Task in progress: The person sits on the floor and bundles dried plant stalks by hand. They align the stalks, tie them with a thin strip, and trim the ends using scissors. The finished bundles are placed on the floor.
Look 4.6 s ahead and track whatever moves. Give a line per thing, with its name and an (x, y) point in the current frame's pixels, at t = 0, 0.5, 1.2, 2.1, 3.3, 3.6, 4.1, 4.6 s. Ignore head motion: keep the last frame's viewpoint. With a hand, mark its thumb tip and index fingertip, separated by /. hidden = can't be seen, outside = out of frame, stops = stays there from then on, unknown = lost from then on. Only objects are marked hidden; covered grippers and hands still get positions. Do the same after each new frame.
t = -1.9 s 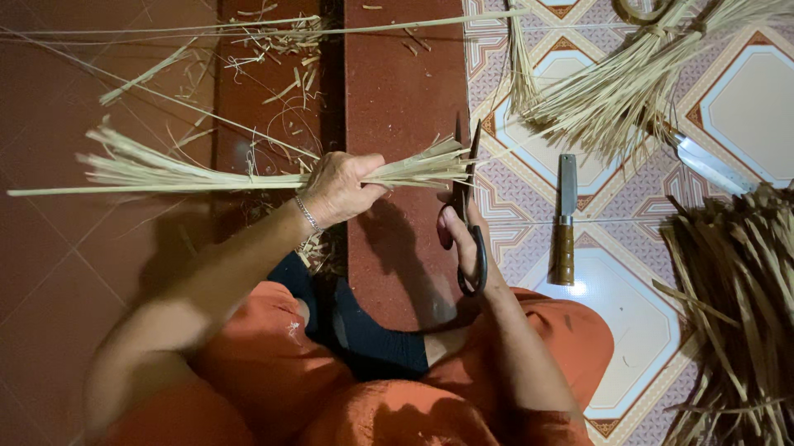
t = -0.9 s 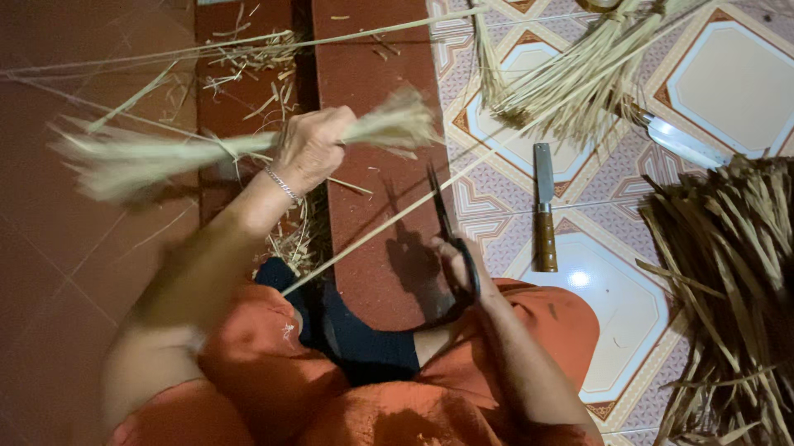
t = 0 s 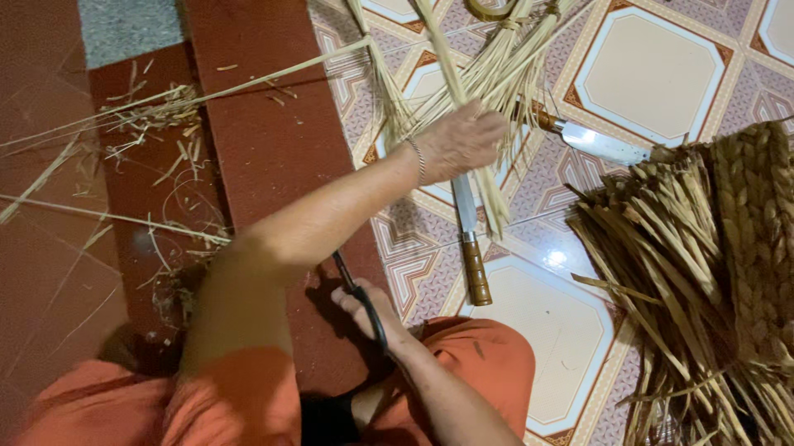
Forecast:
black-handled scissors: (351, 287) (351, 282) (356, 288) (295, 276) (314, 283) (302, 285) (312, 275) (317, 276)
long thin pale strip: (351, 245) (351, 245) (241, 293) (191, 273) (284, 242) (228, 275) (243, 269) (250, 269)
left hand: (472, 150)/(470, 152) (414, 97)/(451, 64) (294, 277)/(295, 271) (205, 264)/(215, 264) (263, 256)/(273, 255) (273, 251)/(280, 243) (278, 251)/(280, 248) (290, 249)/(292, 248)
right hand: (339, 296)/(342, 293) (337, 287)/(345, 294) (337, 302)/(336, 300) (296, 285)/(294, 250) (357, 262)/(284, 295) (318, 300)/(292, 269) (316, 303)/(309, 254) (322, 297)/(307, 267)

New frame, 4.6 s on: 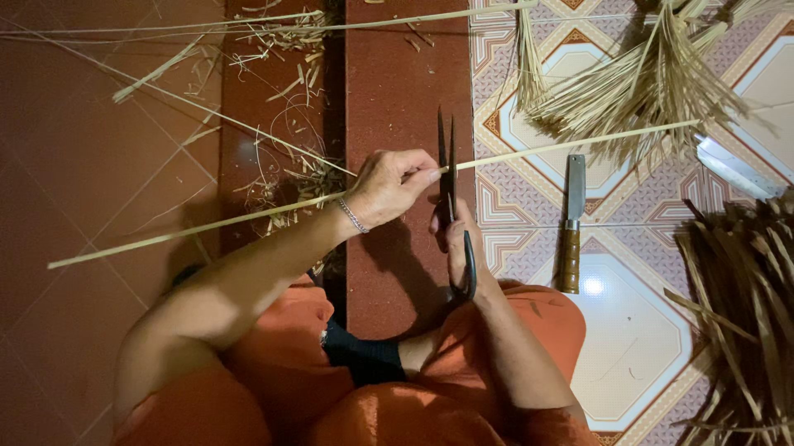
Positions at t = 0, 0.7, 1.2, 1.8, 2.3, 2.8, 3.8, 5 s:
black-handled scissors: hidden (449, 223) (436, 233) (422, 233) (420, 237) (424, 229) hidden hidden
long thin pale strip: (378, 186) (373, 182) (331, 186) (355, 178) (332, 195) (322, 191) (391, 184) (385, 194)
right hand: (460, 222)/(434, 197) (436, 220)/(442, 210) (428, 217)/(436, 206) (423, 213)/(429, 195) (420, 215)/(427, 212) (421, 212)/(423, 204) (474, 230)/(430, 197) (445, 227)/(436, 213)

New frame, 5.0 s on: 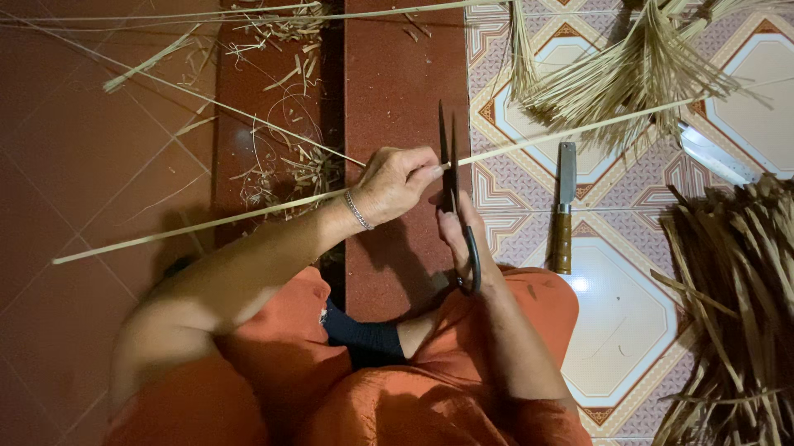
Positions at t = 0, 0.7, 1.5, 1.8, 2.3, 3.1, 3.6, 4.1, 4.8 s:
black-handled scissors: hidden hidden (464, 210) (477, 208) (426, 219) stops
long thin pale strip: (385, 181) (404, 173) (372, 137) (379, 144) (393, 158) (374, 153) (379, 167) (366, 162) (348, 125)
narrow square-tipped knife with wooden handle: (563, 208) (563, 208) (563, 208) (563, 208) (565, 201) (495, 168) (414, 178) (409, 146) (378, 88)
left hand: (439, 167)/(433, 172) (433, 166)/(427, 176) (406, 129)/(404, 127) (414, 134)/(413, 132) (425, 148)/(426, 144) (411, 144)/(408, 140) (398, 172)/(401, 174) (392, 157)/(396, 154) (374, 106)/(378, 103)
right hand: (444, 214)/(435, 201) (432, 225)/(431, 214) (430, 227)/(452, 201) (441, 229)/(444, 199) (548, 208)/(575, 192) (514, 181)/(528, 142) (428, 187)/(451, 128) (416, 154)/(426, 133) (393, 93)/(396, 91)

